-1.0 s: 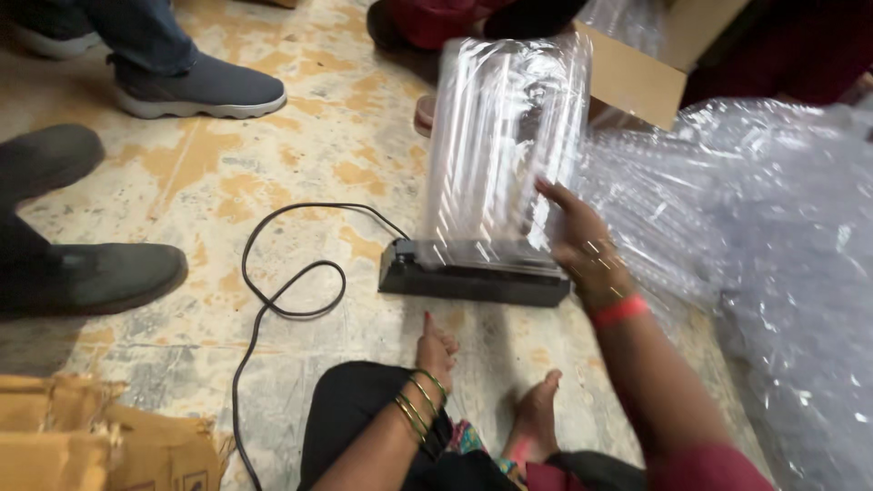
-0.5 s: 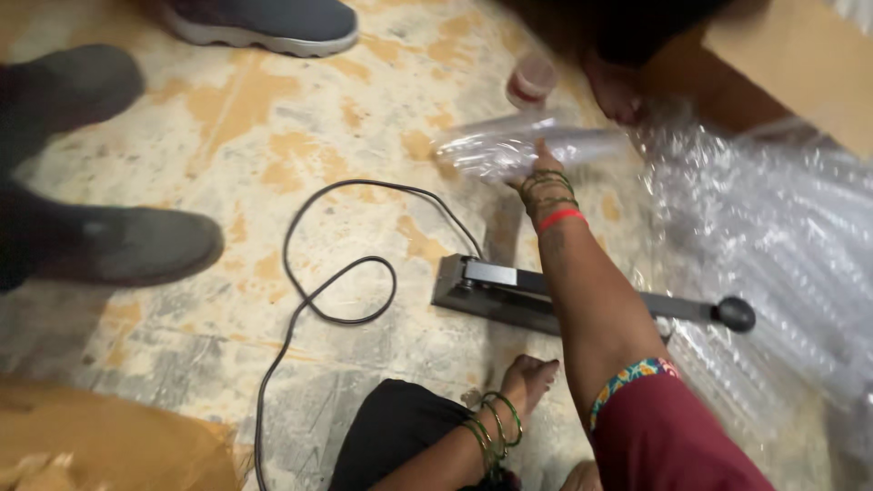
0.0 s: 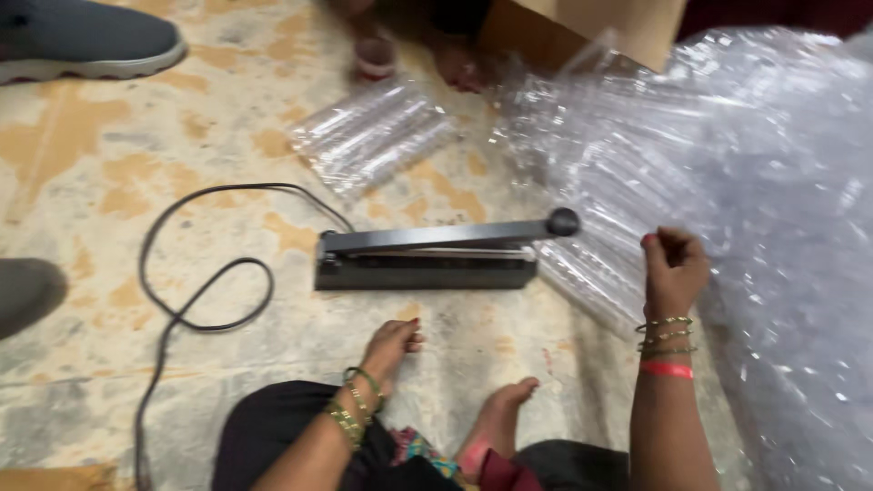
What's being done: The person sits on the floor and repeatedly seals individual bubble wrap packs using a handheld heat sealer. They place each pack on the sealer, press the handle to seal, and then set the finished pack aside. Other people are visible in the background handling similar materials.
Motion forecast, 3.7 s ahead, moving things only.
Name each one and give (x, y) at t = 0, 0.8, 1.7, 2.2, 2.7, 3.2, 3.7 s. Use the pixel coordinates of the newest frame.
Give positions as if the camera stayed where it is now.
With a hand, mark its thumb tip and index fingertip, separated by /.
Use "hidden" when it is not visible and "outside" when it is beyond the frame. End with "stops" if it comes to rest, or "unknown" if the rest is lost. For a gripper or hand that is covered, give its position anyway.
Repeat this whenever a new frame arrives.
clear plastic pack of tubes: (625, 202) (625, 209) (491, 347) (455, 302) (471, 381) (486, 442) (498, 455)
left hand: (420, 319)/(422, 329) (441, 326)/(430, 334) (464, 414)/(465, 372) (432, 359)/(436, 344) (408, 423)/(406, 415) (397, 429)/(384, 416) (393, 405)/(405, 401)
right hand: (637, 232)/(649, 225) (639, 237)/(683, 211) (499, 348)/(533, 295) (493, 328)/(498, 322) (560, 394)/(563, 374) (623, 452)/(631, 434) outside

